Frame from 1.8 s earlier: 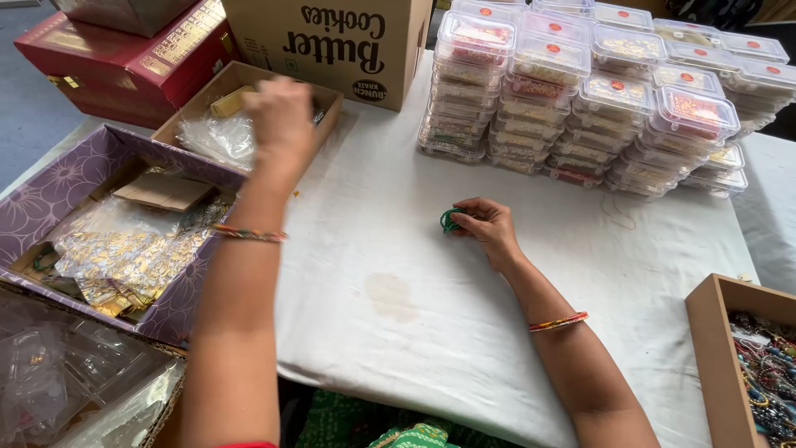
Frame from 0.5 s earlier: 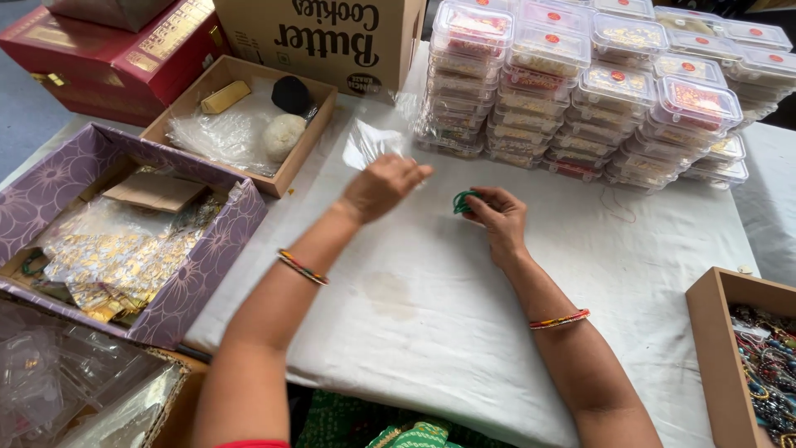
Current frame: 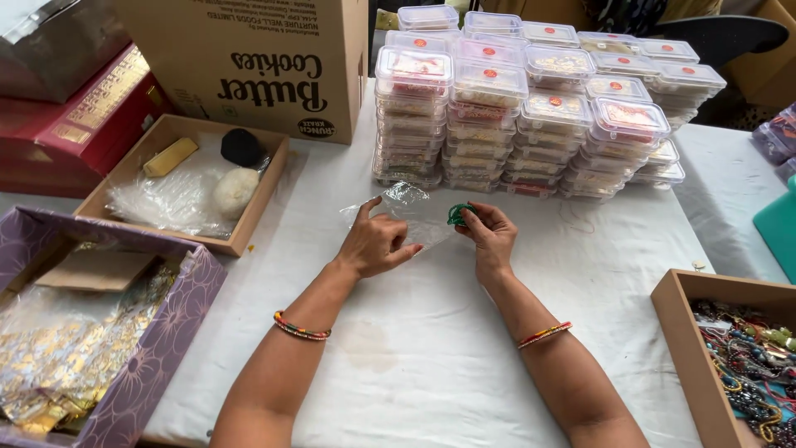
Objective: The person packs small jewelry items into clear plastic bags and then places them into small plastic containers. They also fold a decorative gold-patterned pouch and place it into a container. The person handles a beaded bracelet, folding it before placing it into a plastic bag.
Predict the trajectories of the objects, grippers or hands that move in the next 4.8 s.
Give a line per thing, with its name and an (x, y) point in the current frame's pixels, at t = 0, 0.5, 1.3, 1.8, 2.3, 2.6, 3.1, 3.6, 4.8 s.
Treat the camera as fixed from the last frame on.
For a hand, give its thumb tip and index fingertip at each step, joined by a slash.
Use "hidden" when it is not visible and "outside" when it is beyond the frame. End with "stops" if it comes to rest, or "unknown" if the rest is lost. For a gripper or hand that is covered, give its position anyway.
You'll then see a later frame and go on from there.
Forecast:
green beaded bracelet: (458, 215) (453, 223) (447, 228) (423, 246) (427, 239) (426, 243) (435, 244) (441, 237) (439, 246)
small clear plastic bag: (400, 214) (383, 222) (411, 209) (400, 212) (407, 213) (400, 215) (395, 219) (397, 217) (440, 220)
left hand: (418, 248)/(409, 245) (409, 239)/(405, 233) (411, 228)/(409, 226) (408, 226)/(401, 218) (412, 246)/(430, 227) (414, 244)/(427, 226) (425, 250)/(431, 235) (425, 236)/(426, 229) (410, 220)/(418, 216)
right hand: (467, 211)/(467, 205) (462, 218)/(463, 211) (454, 223)/(454, 216) (427, 246)/(422, 235) (436, 237)/(437, 234) (434, 242)/(434, 239) (443, 239)/(441, 233) (427, 242)/(431, 224) (469, 210)/(472, 203)

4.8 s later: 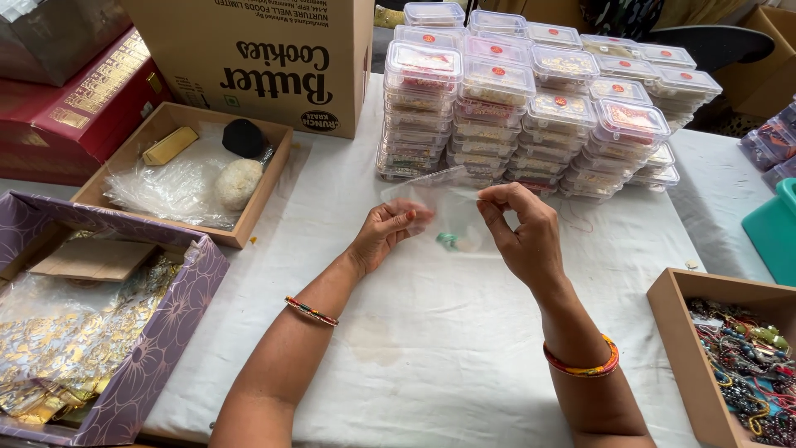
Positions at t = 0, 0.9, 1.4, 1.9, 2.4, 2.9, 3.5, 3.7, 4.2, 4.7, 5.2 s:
green beaded bracelet: (446, 240) (409, 242) (405, 237) (398, 221) (408, 219) (422, 231) (416, 232) (422, 229) (445, 246) (441, 254) (435, 248)
small clear plastic bag: (448, 214) (444, 227) (441, 225) (439, 220) (441, 212) (450, 219) (443, 224) (453, 217) (465, 218) (448, 220) (439, 234)
left hand: (417, 214)/(424, 210) (424, 226)/(422, 216) (413, 219)/(417, 213) (388, 211)/(405, 206) (406, 208)/(405, 207) (417, 221)/(413, 210) (402, 218)/(411, 221) (414, 221)/(414, 219) (438, 239)/(436, 223) (434, 230)/(432, 230) (427, 230)/(425, 231)
right hand: (479, 204)/(482, 198) (476, 216)/(470, 203) (469, 220)/(468, 216) (483, 214)/(474, 212) (472, 214)/(475, 216) (485, 207)/(488, 213) (486, 209)/(483, 207) (511, 197)/(492, 197) (453, 224)/(449, 222) (445, 231)/(441, 225) (447, 230)/(440, 225)

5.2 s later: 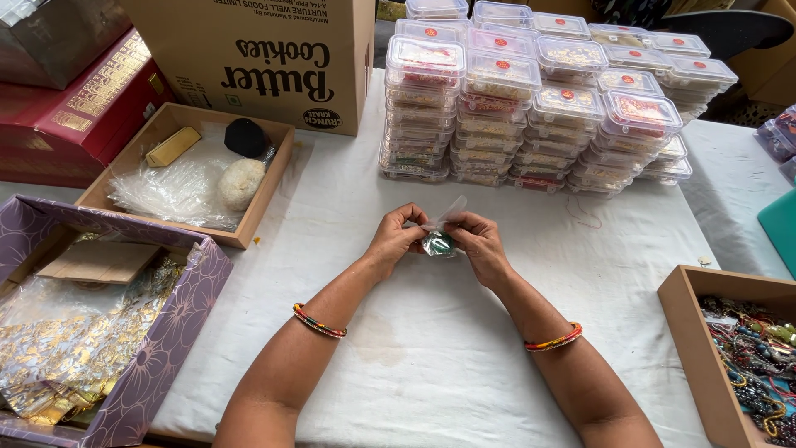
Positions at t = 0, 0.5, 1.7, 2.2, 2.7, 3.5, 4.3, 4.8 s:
small clear plastic bag: (442, 230) (428, 215) (433, 214) (434, 222) (435, 221) (434, 234) (444, 236) (450, 235)
right hand: (450, 226)/(443, 221) (434, 245)/(436, 204) (434, 242)/(450, 198) (435, 242)/(445, 208) (446, 226)/(441, 218) (448, 226)/(446, 220) (454, 215)/(445, 220) (457, 214)/(450, 219)

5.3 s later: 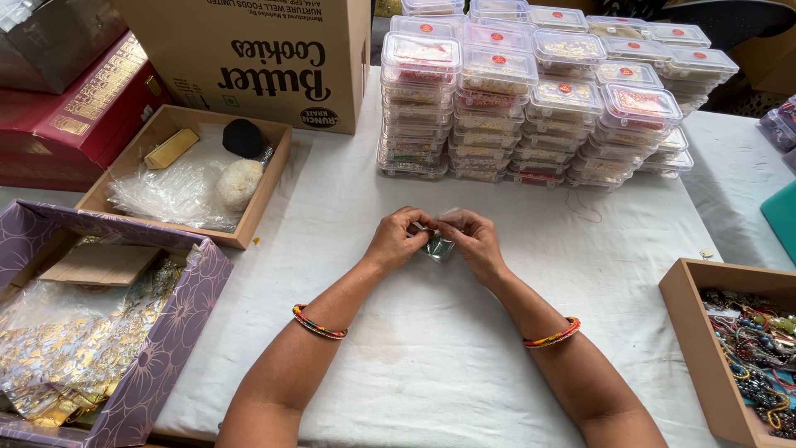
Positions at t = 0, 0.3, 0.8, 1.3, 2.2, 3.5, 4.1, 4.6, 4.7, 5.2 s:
green beaded bracelet: (438, 245) (432, 241) (428, 236) (427, 235) (433, 229) (431, 245) (433, 241) (429, 241) stops
left hand: (429, 231)/(434, 227) (427, 228)/(423, 215) (423, 221)/(421, 219) (415, 221)/(422, 219) (430, 217)/(429, 218) (434, 223)/(433, 231) (431, 217)/(430, 226) (429, 216)/(426, 225) (430, 217)/(427, 226) (433, 221)/(431, 221)
right hand: (442, 225)/(438, 221) (438, 231)/(430, 222) (438, 233)/(438, 217) (429, 247)/(427, 227) (444, 224)/(445, 205) (447, 219)/(440, 209) (446, 220)/(449, 215) (441, 224)/(440, 226) (440, 225)/(442, 229) (438, 229)/(430, 221)

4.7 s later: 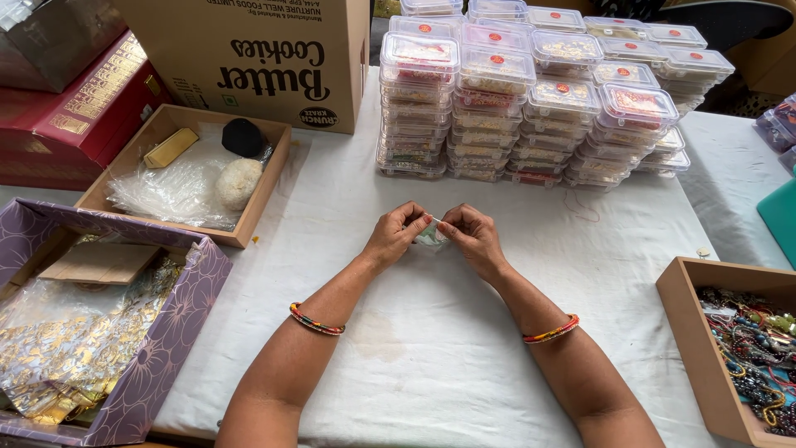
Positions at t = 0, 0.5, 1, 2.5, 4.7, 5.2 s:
green beaded bracelet: (429, 236) (429, 235) (442, 228) (439, 224) (449, 226) (449, 226)
small clear plastic bag: (430, 233) (430, 234) (442, 227) (439, 223) (450, 223) (450, 223)
left hand: (430, 218)/(428, 226) (434, 221)/(431, 222) (427, 220)/(429, 217) (437, 238)/(422, 216) unknown
right hand: (440, 225)/(442, 229) (438, 229)/(430, 221) (450, 215)/(447, 216) (450, 213)/(448, 214) (462, 211)/(458, 213) (461, 211)/(459, 213)

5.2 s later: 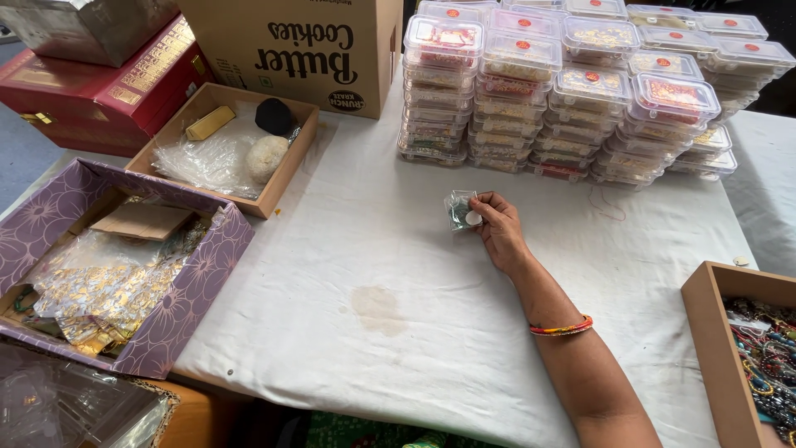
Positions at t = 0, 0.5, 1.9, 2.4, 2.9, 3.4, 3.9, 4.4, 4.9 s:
green beaded bracelet: (461, 213) (462, 213) (478, 207) (487, 191) (486, 186) (460, 181) (455, 187) (451, 191) (451, 194)
small clear plastic bag: (463, 210) (462, 211) (476, 205) (487, 189) (486, 184) (460, 181) (455, 187) (451, 191) (451, 194)
empty clear plastic container: hidden hidden (406, 219) (455, 227) (459, 218) (440, 201) (439, 207) stops
right hand: (474, 199)/(472, 201) (474, 199)/(472, 202) (489, 199)/(494, 197) (499, 188)/(504, 186) (491, 188)/(492, 181) (456, 213)/(458, 191) (463, 206)/(462, 195) (460, 209)/(458, 199) (460, 212)/(458, 202)

